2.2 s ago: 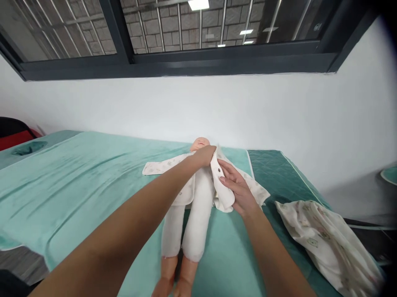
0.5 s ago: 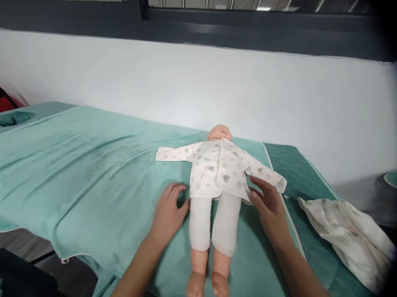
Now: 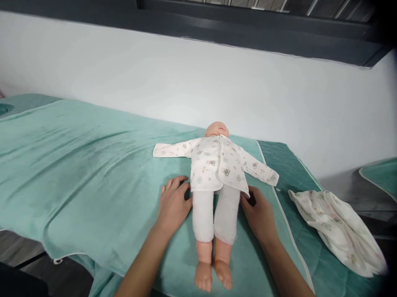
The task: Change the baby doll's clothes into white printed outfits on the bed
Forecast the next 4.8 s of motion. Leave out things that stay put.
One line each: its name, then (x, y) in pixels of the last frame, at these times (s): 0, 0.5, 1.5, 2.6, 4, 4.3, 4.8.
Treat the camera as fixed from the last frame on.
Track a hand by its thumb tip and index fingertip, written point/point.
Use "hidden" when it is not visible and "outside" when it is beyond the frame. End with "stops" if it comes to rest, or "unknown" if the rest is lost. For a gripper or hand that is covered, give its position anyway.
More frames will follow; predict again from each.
left hand: (191, 194)/(191, 192) (191, 191)/(193, 192) (185, 193)/(188, 191) (185, 197)/(192, 194) (184, 190)/(190, 192) (184, 186)/(186, 184) (202, 155)/(208, 158)
right hand: (239, 192)/(240, 189) (248, 193)/(249, 190) (255, 202)/(246, 186) (236, 198)/(227, 184) (226, 152)/(220, 143) (255, 166)/(248, 164) (252, 166)/(243, 167)

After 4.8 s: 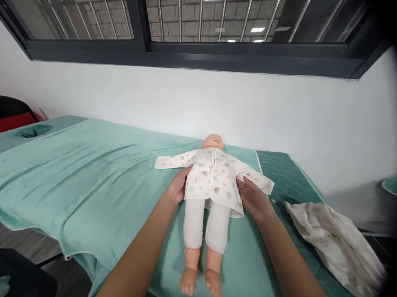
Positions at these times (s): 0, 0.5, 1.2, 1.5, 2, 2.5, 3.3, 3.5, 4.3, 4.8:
baby doll: (211, 186) (216, 174) stops
white printed baby shirt: (213, 175) (218, 164) (217, 166) (217, 166) (217, 165) (217, 166) (222, 164) (226, 163) (237, 166) (239, 168)
left hand: (194, 165)/(202, 168) (202, 156)/(203, 157) (175, 153)/(176, 152) (166, 155)/(163, 153) (194, 187)/(198, 171) (194, 184)/(198, 174) (175, 170)/(172, 170) (178, 174)/(173, 170) (197, 179)/(197, 177) (191, 190)/(195, 185)
right hand: (242, 177)/(235, 177) (238, 163)/(233, 161) (263, 172)/(263, 168) (269, 172)/(288, 168) (223, 190)/(226, 182) (257, 179)/(253, 184) (228, 189)/(227, 185) (240, 184)/(239, 183) (266, 192)/(261, 198) (248, 196)/(245, 204)

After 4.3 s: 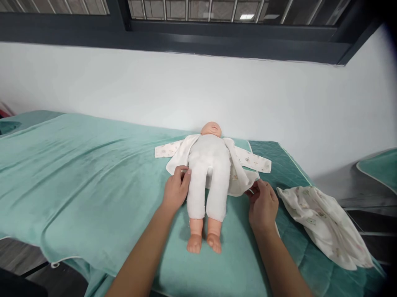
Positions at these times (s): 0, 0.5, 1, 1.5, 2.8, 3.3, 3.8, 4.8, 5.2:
white printed baby shirt: (231, 157) (183, 154) stops
white printed baby pants: (324, 221) (324, 221) (324, 221) (324, 221) (302, 208) (244, 244) (170, 235) outside (165, 293)
left hand: (190, 172)/(191, 170) (185, 184)/(189, 178) (184, 185)/(188, 183) (185, 187)/(188, 186) (209, 243)/(218, 238) (191, 240)/(197, 222) (131, 222)/(150, 203) outside/(165, 295) (181, 246)/(194, 229)
right hand: (259, 180)/(255, 186) (243, 185)/(240, 193) (231, 192)/(234, 177) (240, 193)/(240, 179) (324, 222)/(315, 208) (276, 226)/(260, 228) (201, 230)/(199, 204) (198, 220)/(202, 223) (188, 228)/(187, 231)

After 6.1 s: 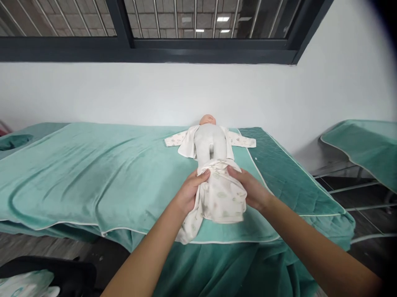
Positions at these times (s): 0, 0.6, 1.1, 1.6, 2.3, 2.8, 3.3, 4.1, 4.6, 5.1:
white printed baby pants: (217, 195) (222, 200) (221, 201) (215, 182) (215, 175) (209, 171) (206, 167) stops
left hand: (213, 173)/(216, 169) (221, 179)/(220, 180) (233, 178)/(232, 176) (226, 156)/(223, 157) (219, 160)/(225, 149) (211, 155)/(213, 147) (208, 150)/(210, 148) (206, 149)/(205, 148) (206, 148)/(205, 151) (212, 156)/(210, 149)
right hand: (227, 169)/(215, 170) (229, 179)/(229, 181) (232, 176)/(226, 174) (233, 163)/(230, 162) (234, 158)/(230, 158) (229, 157)/(228, 153) (211, 149)/(218, 151) (210, 151)/(210, 154) (207, 157)/(209, 158) (213, 146)/(213, 147)

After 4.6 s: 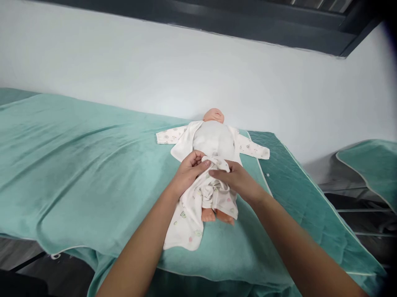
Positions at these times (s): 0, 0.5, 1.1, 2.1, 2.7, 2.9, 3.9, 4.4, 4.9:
white printed baby pants: (207, 190) (210, 187) (211, 185) (218, 199) (227, 224) (225, 225) (215, 211) (206, 197) (209, 191)
left hand: (211, 161)/(207, 162) (219, 174)/(215, 160) (211, 162)/(208, 164) (213, 182)/(207, 186) (215, 228)/(209, 227) (208, 234)/(205, 233) (195, 195)/(195, 202) (195, 163)/(193, 169) (196, 162)/(196, 167)
right hand: (210, 174)/(213, 173) (221, 158)/(221, 159) (217, 169)/(212, 164) (217, 176)/(216, 176) (217, 190)/(213, 188) (216, 195)/(214, 192) (213, 189)/(219, 193) (210, 181)/(214, 185) (212, 173)/(212, 175)

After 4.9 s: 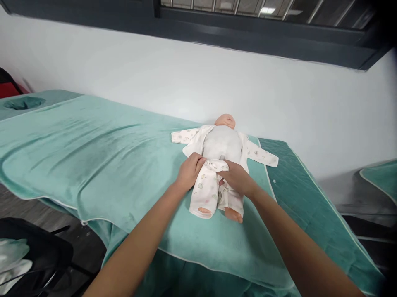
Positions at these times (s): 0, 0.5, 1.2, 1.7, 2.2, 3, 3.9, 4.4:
white printed baby pants: (213, 186) (214, 189) (216, 183) (218, 186) (218, 187) (216, 175) (216, 177) (217, 179)
left hand: (204, 159)/(204, 163) (197, 185)/(194, 188) (194, 174)/(193, 175) (192, 166)/(195, 166) (208, 168)/(211, 165) (206, 138)/(203, 140) (206, 144)/(204, 146) (204, 153)/(206, 147)
right hand: (217, 169)/(218, 172) (215, 183)/(214, 180) (219, 170)/(219, 172) (227, 169)/(224, 172) (234, 173)/(234, 176) (234, 149)/(236, 150) (239, 158)/(238, 160) (239, 156)/(243, 159)

